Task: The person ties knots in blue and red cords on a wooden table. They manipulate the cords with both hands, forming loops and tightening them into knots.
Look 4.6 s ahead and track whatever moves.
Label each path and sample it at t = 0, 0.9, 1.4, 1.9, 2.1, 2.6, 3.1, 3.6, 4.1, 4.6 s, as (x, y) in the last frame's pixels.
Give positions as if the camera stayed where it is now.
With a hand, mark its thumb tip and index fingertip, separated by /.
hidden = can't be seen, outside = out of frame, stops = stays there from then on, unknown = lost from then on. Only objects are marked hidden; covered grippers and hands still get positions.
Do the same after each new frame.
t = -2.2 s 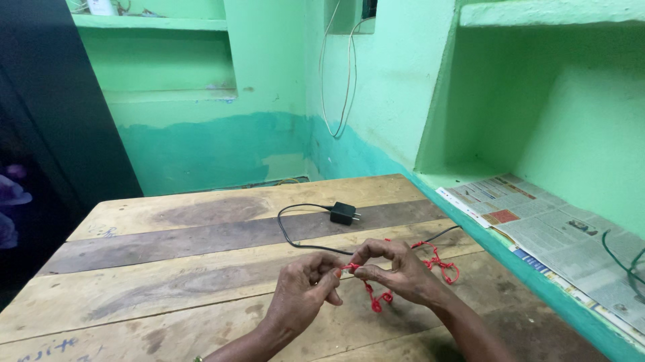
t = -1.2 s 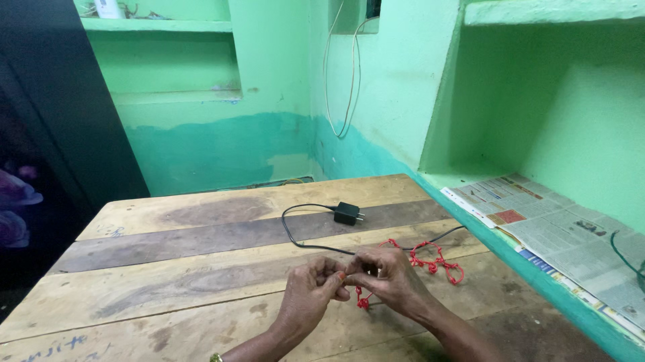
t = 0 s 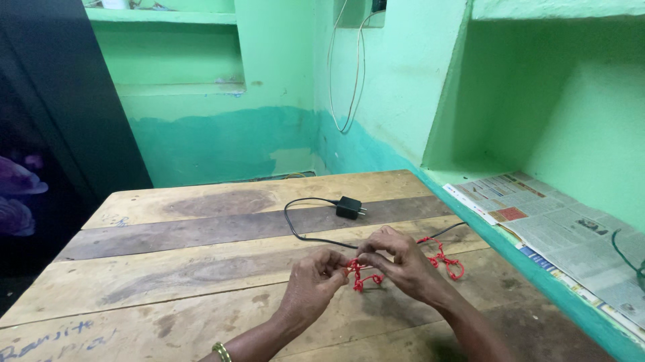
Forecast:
red knotted cord: (365, 277) (374, 279) (396, 267) (403, 257) (403, 259) (410, 257) (408, 257) (416, 259) (417, 272) (428, 276)
left hand: (342, 273)/(346, 267) (339, 268)/(342, 255) (324, 269)/(328, 261) (330, 281)/(326, 273) (324, 271)/(322, 269) (332, 274)/(332, 276) (331, 277)/(329, 278) (333, 280)/(327, 278) (339, 280)/(331, 280) (336, 278)/(332, 280)
right hand: (363, 257)/(361, 255) (365, 257)/(352, 246) (338, 293)/(342, 282) (338, 281)/(342, 279) (344, 273)/(341, 282) (346, 275)/(342, 269) (349, 277)/(348, 265) (350, 274)/(345, 267) (339, 286)/(340, 274) (345, 284)/(347, 270)

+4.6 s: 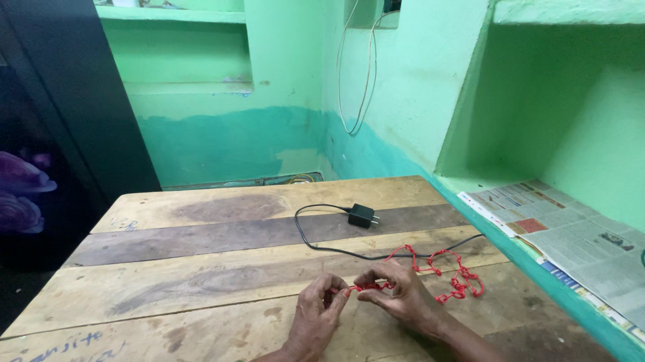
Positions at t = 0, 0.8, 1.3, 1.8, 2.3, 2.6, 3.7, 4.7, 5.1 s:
red knotted cord: (447, 292) (444, 285) (444, 284) (438, 286) (398, 294) (423, 289) (424, 293) (449, 291) (451, 292)
tangle of white and green knotted cords: outside outside outside outside outside outside outside (554, 256) (554, 256)
left hand: (349, 291)/(344, 292) (351, 289)/(348, 293) (349, 287)/(348, 291) (351, 290)/(349, 284) (351, 293)/(353, 287) (345, 296)/(351, 296) (346, 302)/(352, 302) (351, 292)/(350, 289) (355, 298)/(350, 300)
right hand: (359, 297)/(361, 282) (357, 295)/(359, 285) (360, 291)/(361, 287) (357, 291)/(362, 290) (382, 268)/(382, 271) outside (630, 153)/(628, 145) (371, 291)/(371, 287) (372, 295)/(369, 290)

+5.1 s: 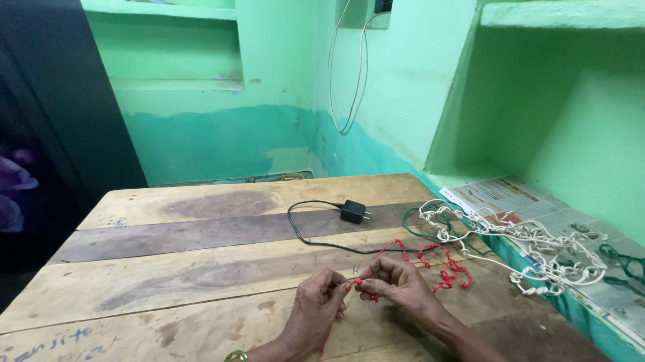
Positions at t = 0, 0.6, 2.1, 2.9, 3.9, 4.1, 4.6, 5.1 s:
red knotted cord: (439, 280) (438, 281) (445, 282) (442, 280) (442, 276) (443, 275) (403, 282) (399, 286)
left hand: (348, 286)/(343, 289) (354, 287)/(348, 291) (351, 277)/(336, 280) (358, 295)/(354, 286) (360, 293)/(353, 286) (359, 287)/(350, 280) (358, 291)/(352, 285) (351, 281)/(346, 278)
right hand: (365, 284)/(362, 279) (361, 294)/(356, 281) (371, 282)/(376, 280) (365, 287)/(363, 284) (371, 274)/(371, 275) (374, 268)/(372, 269) (385, 254)/(382, 262) (389, 251)/(381, 258)

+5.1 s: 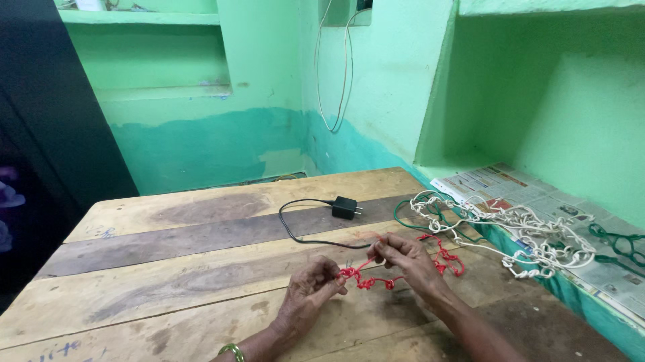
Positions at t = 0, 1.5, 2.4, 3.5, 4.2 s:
red knotted cord: (389, 282) (444, 282) (444, 278) (437, 277) (435, 278)
left hand: (341, 280)/(337, 278) (345, 285)/(342, 284) (347, 285)/(348, 281) (347, 292)/(349, 288) (349, 279)/(349, 279)
right hand: (377, 248)/(371, 255) (356, 287)/(356, 272) (356, 291)/(360, 283) (355, 285)/(352, 283) (359, 279)/(360, 278)

